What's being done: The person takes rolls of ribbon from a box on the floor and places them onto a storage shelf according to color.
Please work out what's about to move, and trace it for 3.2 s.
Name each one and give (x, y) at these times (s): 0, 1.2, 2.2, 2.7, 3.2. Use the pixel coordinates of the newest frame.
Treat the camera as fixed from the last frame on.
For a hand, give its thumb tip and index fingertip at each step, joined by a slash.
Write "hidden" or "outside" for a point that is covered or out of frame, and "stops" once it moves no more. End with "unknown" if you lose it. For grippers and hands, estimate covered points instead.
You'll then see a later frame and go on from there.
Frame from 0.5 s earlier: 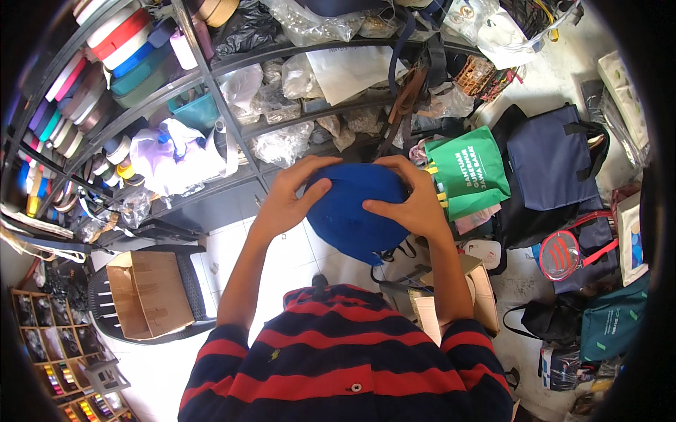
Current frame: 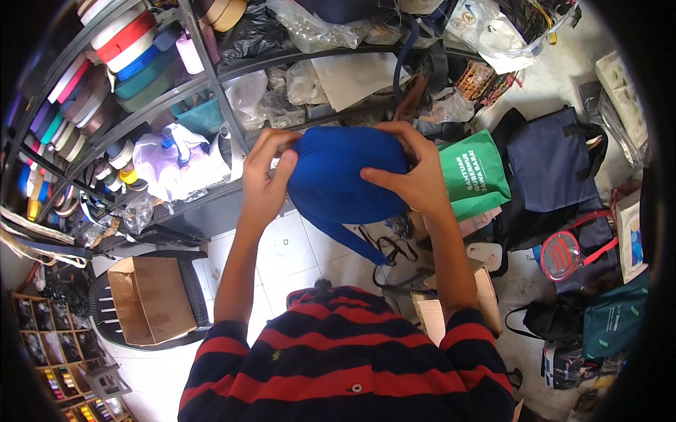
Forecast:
large blue ribbon roll: (346, 175) (360, 106) (502, 195) (525, 186) (512, 168)
left hand: (296, 149)/(297, 135) (241, 132)/(263, 167) (499, 171)/(490, 148) (506, 146)/(496, 148) (490, 150)/(481, 142)
right hand: (362, 174)/(374, 130) (417, 92)/(416, 71) (517, 195)/(508, 154) (543, 193)/(539, 163) (535, 183)/(521, 166)

